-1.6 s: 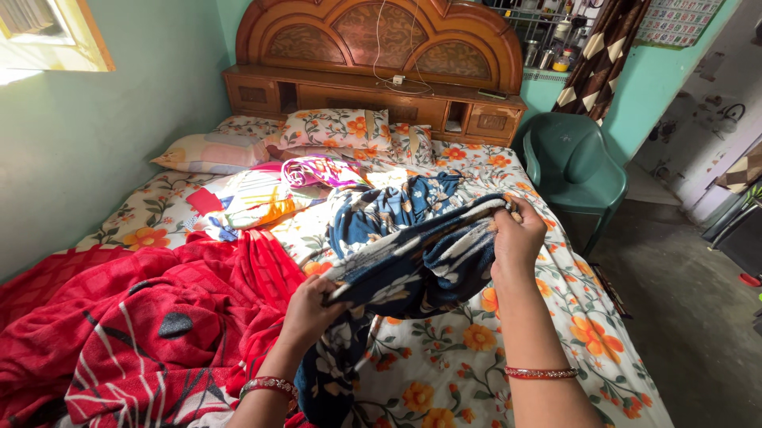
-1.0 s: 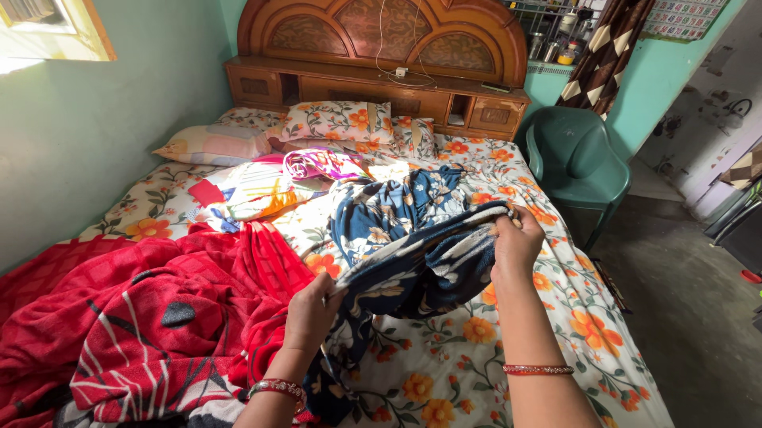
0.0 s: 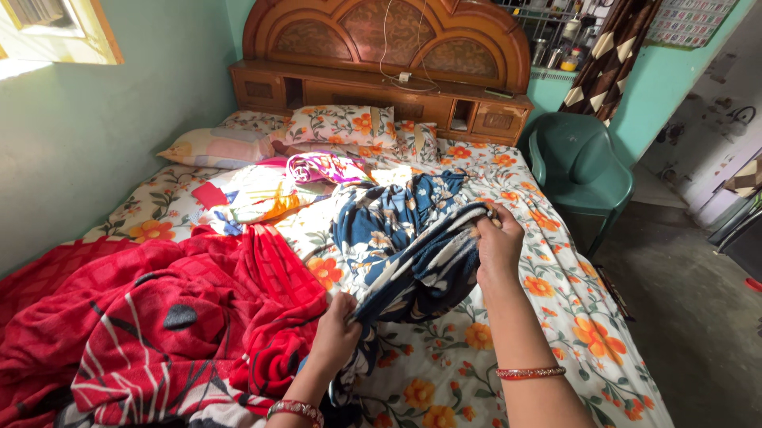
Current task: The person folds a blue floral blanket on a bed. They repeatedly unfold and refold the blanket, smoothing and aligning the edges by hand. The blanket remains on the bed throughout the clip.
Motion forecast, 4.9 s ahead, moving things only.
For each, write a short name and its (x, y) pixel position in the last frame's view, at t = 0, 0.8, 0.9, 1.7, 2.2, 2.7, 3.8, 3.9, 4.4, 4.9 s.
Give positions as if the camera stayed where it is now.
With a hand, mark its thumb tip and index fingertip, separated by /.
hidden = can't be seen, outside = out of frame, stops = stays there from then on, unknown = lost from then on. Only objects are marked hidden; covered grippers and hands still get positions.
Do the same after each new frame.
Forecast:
blue floral blanket: (402, 256) (395, 242) (394, 243) (387, 239) (394, 252) (399, 259) (391, 251) (391, 252) (394, 258) (400, 238)
left hand: (356, 324)/(355, 307) (292, 194)/(298, 191) (324, 218)/(325, 224) (348, 286)/(339, 263) (382, 287)/(373, 255) (375, 269)/(366, 270) (376, 314)/(365, 302) (375, 330)/(359, 319) (312, 271)/(312, 260) (387, 278)/(399, 272)
right hand: (478, 212)/(481, 203) (477, 222)/(473, 209) (465, 225)/(460, 213) (377, 251)/(376, 250) (397, 242)/(394, 242) (428, 234)/(426, 231) (424, 186)/(420, 176) (438, 177)/(438, 165) (537, 201)/(539, 195) (391, 289)/(394, 272)

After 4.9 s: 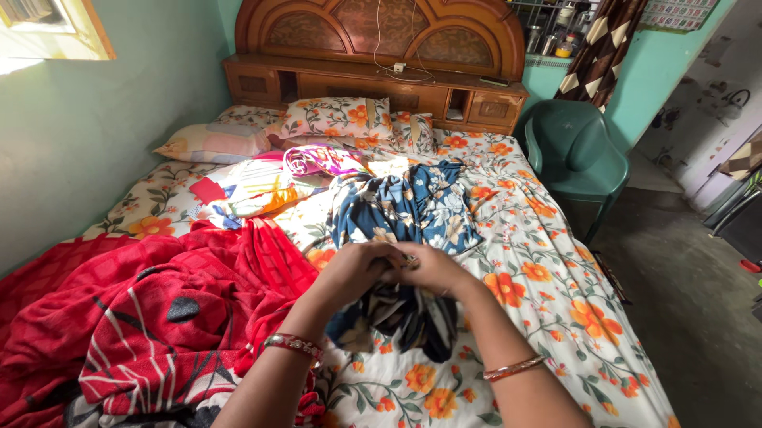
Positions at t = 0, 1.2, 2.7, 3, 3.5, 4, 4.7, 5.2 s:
blue floral blanket: (399, 226) (403, 242) (336, 236) (327, 248) (307, 230) (333, 248) (351, 241) (358, 232)
left hand: (387, 265)/(398, 258) (332, 193)/(325, 175) (295, 279)/(291, 259) (258, 309)/(266, 276) (300, 279)/(292, 269) (341, 251)/(328, 223) (266, 300)/(267, 296) (290, 235)/(297, 245)
right hand: (391, 276)/(394, 260) (450, 230)/(448, 230) (322, 301)/(327, 289) (303, 307)/(318, 295) (296, 267)/(299, 239) (338, 228)/(333, 222) (417, 160)/(416, 157) (423, 192)/(420, 200)

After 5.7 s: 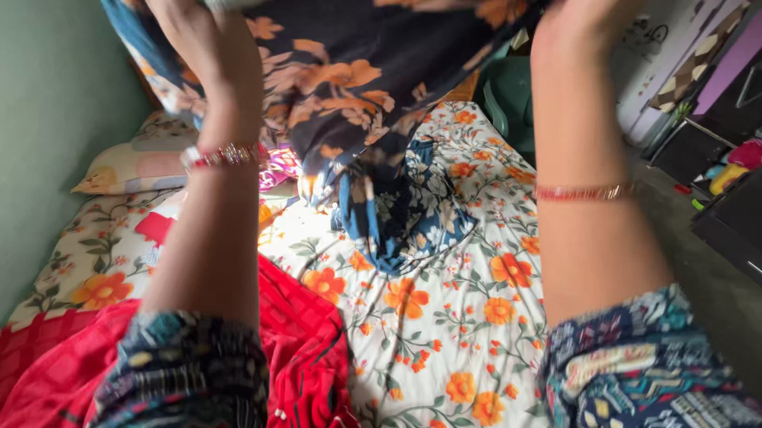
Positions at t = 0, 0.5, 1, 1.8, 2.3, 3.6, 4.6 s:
blue floral blanket: (357, 113) (379, 264) (386, 307) (364, 295) (357, 287) (340, 282) (235, 280)
left hand: outside (339, 360)/(347, 338) outside (363, 383)/(351, 405) (298, 326)/(303, 321) (220, 288)/(220, 292) (109, 185)/(117, 186)
right hand: (582, 43)/(560, 39) (550, 285)/(548, 295) (587, 344)/(582, 336) (414, 414)/(397, 406) (421, 424)/(410, 427) (302, 402)/(305, 401) (186, 296)/(195, 282)

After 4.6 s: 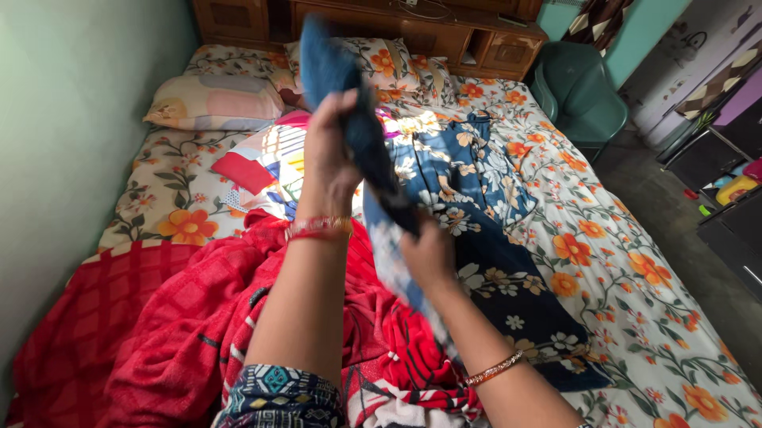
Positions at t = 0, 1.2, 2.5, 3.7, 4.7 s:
blue floral blanket: (458, 226) (406, 277) (491, 279) (482, 276) (490, 233)
left hand: (341, 116)/(343, 118) (140, 361)/(127, 359) (494, 341)/(492, 334) (572, 373)/(566, 369) (548, 258)/(545, 257)
right hand: (398, 236)/(401, 224) (327, 417)/(301, 390) (569, 354)/(559, 349) (607, 367)/(597, 361) (570, 255)/(563, 253)

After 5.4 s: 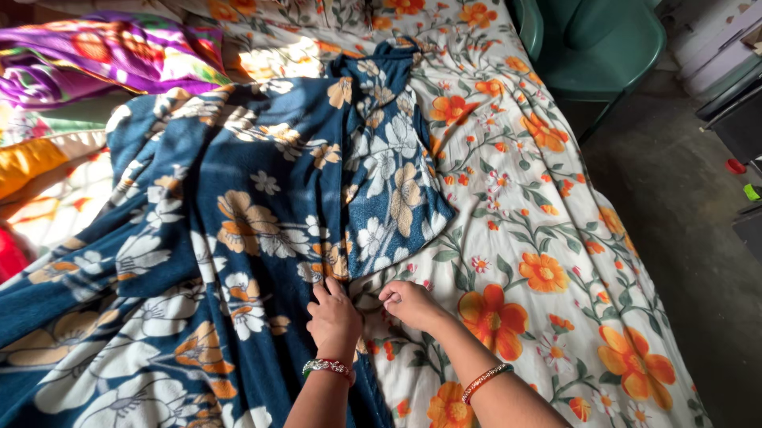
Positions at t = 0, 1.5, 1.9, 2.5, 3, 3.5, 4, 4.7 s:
blue floral blanket: (244, 238) (187, 355) (180, 414) (186, 422) (186, 425) outside outside outside
left hand: (353, 306)/(331, 284) (285, 352)/(252, 334) outside outside outside/(386, 412) outside outside outside
right hand: (387, 306)/(383, 300) (335, 334)/(338, 342) (402, 427)/(401, 427) outside outside/(401, 414) (397, 423)/(388, 389) outside outside

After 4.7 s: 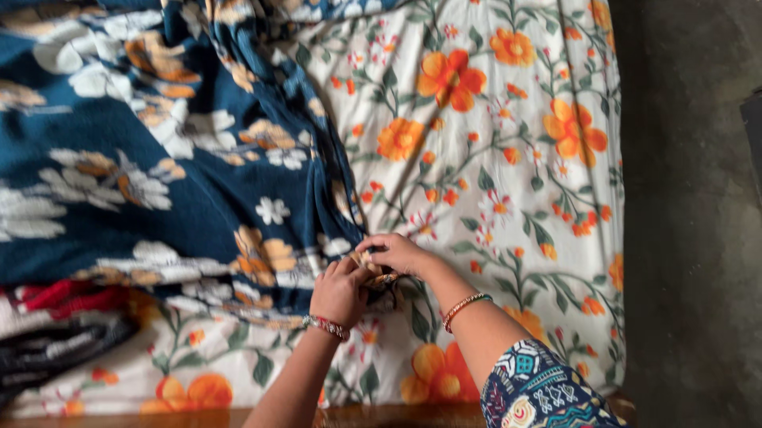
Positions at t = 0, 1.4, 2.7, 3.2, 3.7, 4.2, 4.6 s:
blue floral blanket: (173, 149) outside hidden hidden hidden hidden hidden
left hand: (365, 286)/(374, 269) (159, 304)/(189, 272) unknown
right hand: (370, 258)/(358, 250) (262, 172)/(246, 174) unknown

